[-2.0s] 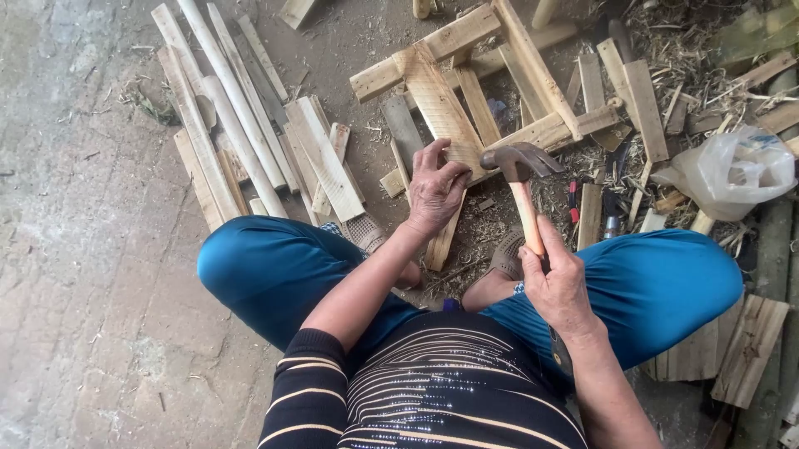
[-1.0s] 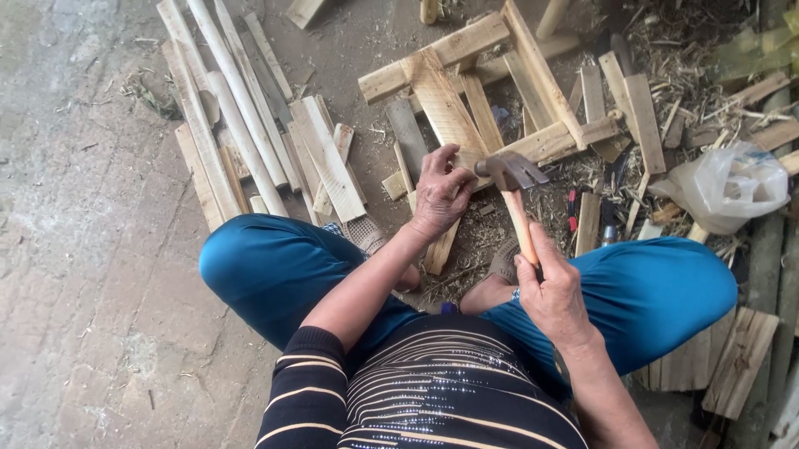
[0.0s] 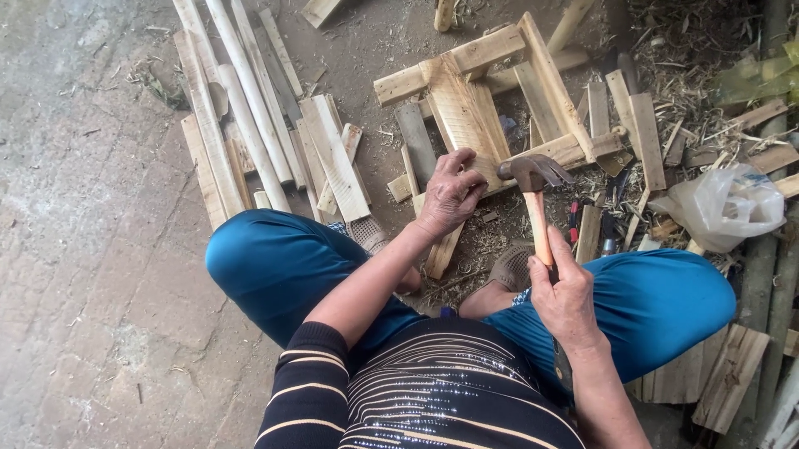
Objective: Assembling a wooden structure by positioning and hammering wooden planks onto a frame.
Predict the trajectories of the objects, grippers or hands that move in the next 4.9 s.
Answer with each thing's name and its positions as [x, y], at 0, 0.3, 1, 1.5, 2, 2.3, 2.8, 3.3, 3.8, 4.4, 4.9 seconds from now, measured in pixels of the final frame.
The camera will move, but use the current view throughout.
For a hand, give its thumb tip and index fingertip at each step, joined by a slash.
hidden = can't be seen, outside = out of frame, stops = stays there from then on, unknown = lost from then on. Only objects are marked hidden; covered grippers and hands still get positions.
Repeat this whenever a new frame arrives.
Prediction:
claw hammer: [539, 231] [529, 234] [546, 231] [557, 228] [557, 230] [558, 231] [533, 237] [531, 234] [532, 231] [546, 222] [544, 221]
left hand: [487, 183]/[484, 182] [487, 183]/[483, 183] [485, 187]/[482, 184] [453, 172]/[451, 139] [453, 152]/[440, 131] [457, 150]/[443, 127] [467, 147]/[455, 124] [467, 147]/[456, 123] [465, 146]/[453, 123] [492, 190]/[488, 178] [496, 185]/[492, 179]
right hand: [533, 259]/[546, 226] [525, 260]/[534, 226] [540, 262]/[555, 228] [549, 241]/[566, 213] [551, 245]/[569, 216] [551, 246]/[570, 217] [530, 268]/[543, 236] [526, 264]/[539, 231] [527, 261]/[539, 226] [537, 235]/[554, 206] [536, 235]/[554, 206]

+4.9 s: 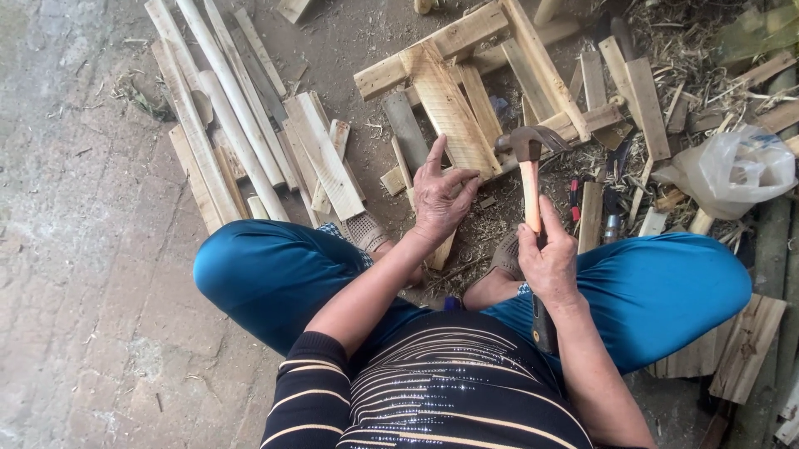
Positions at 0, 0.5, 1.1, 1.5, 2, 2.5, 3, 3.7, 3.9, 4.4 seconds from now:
claw hammer: [533, 212] [521, 233] [527, 241] [538, 232] [573, 237] [571, 241] [566, 241] [561, 238] stops
pale flat wooden plank: [325, 157] [325, 157] [325, 157] [325, 157] [325, 157] [316, 155] [309, 156] [333, 151] [357, 149] [287, 160]
left hand: [481, 179]/[477, 173] [477, 181]/[477, 176] [476, 180]/[474, 178] [475, 179]/[474, 175] [385, 164]/[378, 151] [363, 192]/[349, 177] [357, 196]/[316, 181] [358, 206]/[335, 167] [369, 199]/[352, 165] [333, 188]/[312, 162]
right hand: [526, 227]/[542, 195] [518, 264]/[530, 229] [518, 263]/[532, 230] [530, 256]/[546, 222] [562, 244]/[572, 219] [563, 252]/[565, 224] [561, 248]/[562, 223] [555, 246]/[555, 225] stops

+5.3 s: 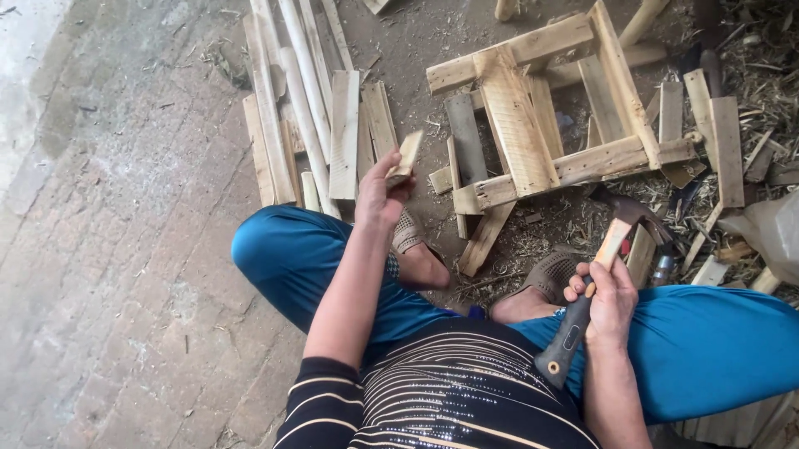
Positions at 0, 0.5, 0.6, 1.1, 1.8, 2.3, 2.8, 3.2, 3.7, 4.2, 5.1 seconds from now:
claw hammer: [602, 262] [603, 266] [603, 265] [598, 260] [607, 263] [616, 266] [658, 257] [668, 266] [665, 278] [653, 276] [554, 248]
short narrow wooden slat: [403, 162] [407, 193] [397, 174] [331, 133] [361, 158] stops
short round wooden dowel: [311, 195] [311, 195] [311, 195] [315, 197] [319, 198] [269, 184] [470, 255] [493, 223] [498, 213] [480, 202] [475, 209]
left hand: [399, 154]/[394, 152] [408, 212]/[398, 186] [378, 194]/[372, 167] [321, 179]/[311, 152] [324, 218]/[319, 211] [289, 206]/[274, 187] [485, 259]/[494, 226] [498, 237]/[503, 213] [504, 220]/[507, 202] [487, 200]/[485, 190] [488, 203]/[485, 210]
right hand: [594, 263]/[601, 248] [594, 264]/[600, 249] [595, 263]/[599, 248] [591, 264]/[592, 251] [598, 268]/[598, 253] [602, 275]/[611, 254] [638, 266]/[665, 232] [645, 269]/[673, 243] [646, 280]/[664, 259] [633, 281]/[650, 257] [548, 271]/[562, 239]

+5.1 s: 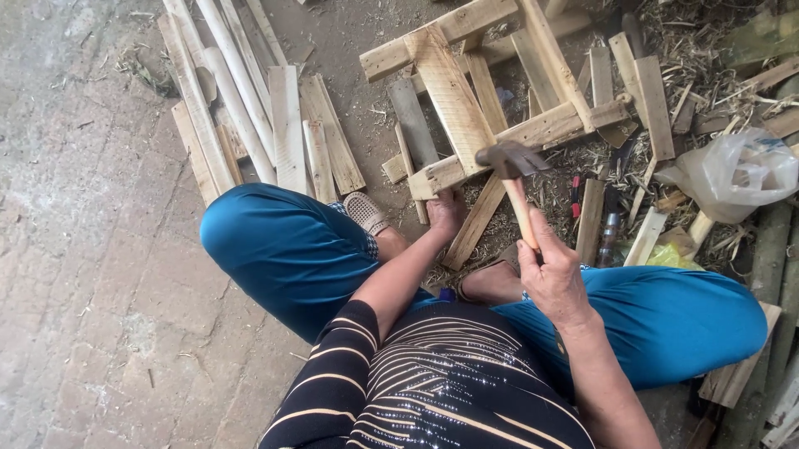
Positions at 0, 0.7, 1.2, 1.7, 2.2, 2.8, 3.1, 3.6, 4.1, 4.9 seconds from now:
claw hammer: [524, 218] [546, 223] [566, 240] [508, 260] [503, 255] [502, 246] hidden hidden hidden hidden
wide wooden plank with nails: [449, 100] [449, 100] [449, 100] [449, 100] [449, 100] [449, 100] [451, 109] [456, 106] [462, 102] [467, 102]
left hand: [458, 188]/[456, 196] [462, 183]/[458, 190] [457, 177]/[455, 184] [456, 173]/[455, 187] [457, 185]/[456, 193] [439, 222]/[456, 219] [435, 110]/[407, 101] [442, 102]/[437, 83] [458, 104]/[449, 93] [470, 162]/[469, 168]
right hand: [522, 242]/[531, 208] [535, 243]/[554, 211] [554, 253]/[575, 225] [496, 250]/[499, 237] [457, 192]/[474, 179] [449, 185]/[455, 164] [448, 188]/[456, 180] [448, 193]/[451, 178] [450, 189]/[455, 168] [451, 184]/[457, 168]

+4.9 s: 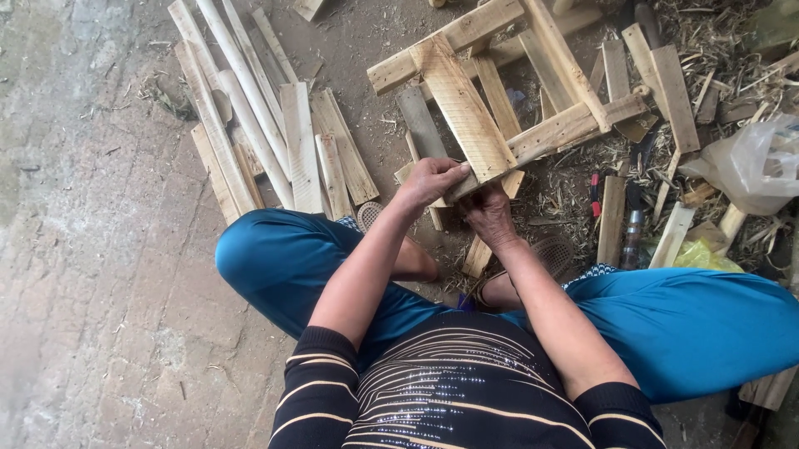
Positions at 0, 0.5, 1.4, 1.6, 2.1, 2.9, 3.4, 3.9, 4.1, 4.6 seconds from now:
claw hammer: hidden hidden hidden hidden hidden hidden hidden [515, 262] [526, 265] [605, 260]
left hand: [468, 171]/[469, 177] [465, 169]/[464, 174] [460, 169]/[465, 170] [465, 169]/[463, 171] [465, 172]/[464, 176] [450, 189]/[464, 179] [456, 193]/[465, 182] stops
right hand: [452, 192]/[457, 176] [455, 191]/[462, 172] [458, 192]/[464, 172] [457, 192]/[462, 171] [456, 194]/[460, 175] [460, 198]/[461, 185] [469, 204]/[466, 188] [502, 251]/[505, 247] [516, 254]/[515, 244] [589, 281]/[603, 240]

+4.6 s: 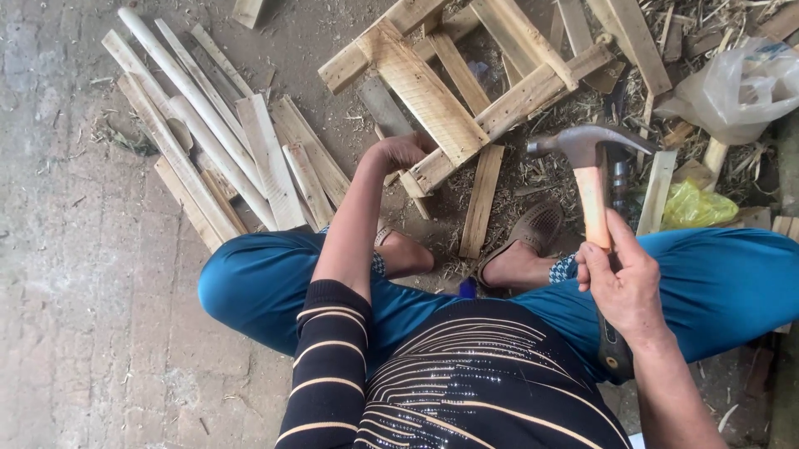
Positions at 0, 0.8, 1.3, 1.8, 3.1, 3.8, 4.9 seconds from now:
claw hammer: [597, 224] [527, 213] [524, 220] [530, 215] [532, 216] [514, 211] [514, 211]
left hand: [438, 173]/[439, 166] [441, 169]/[444, 155] [435, 173]/[444, 158] [434, 173]/[445, 155] [434, 167]/[433, 151] [439, 152]/[443, 138] [344, 143]/[355, 156]
right hand: [584, 250]/[592, 206] [526, 240]/[534, 205] [523, 247]/[531, 214] [527, 243]/[538, 208] [521, 211]/[518, 207] [475, 209]/[497, 190] [464, 199]/[487, 181]

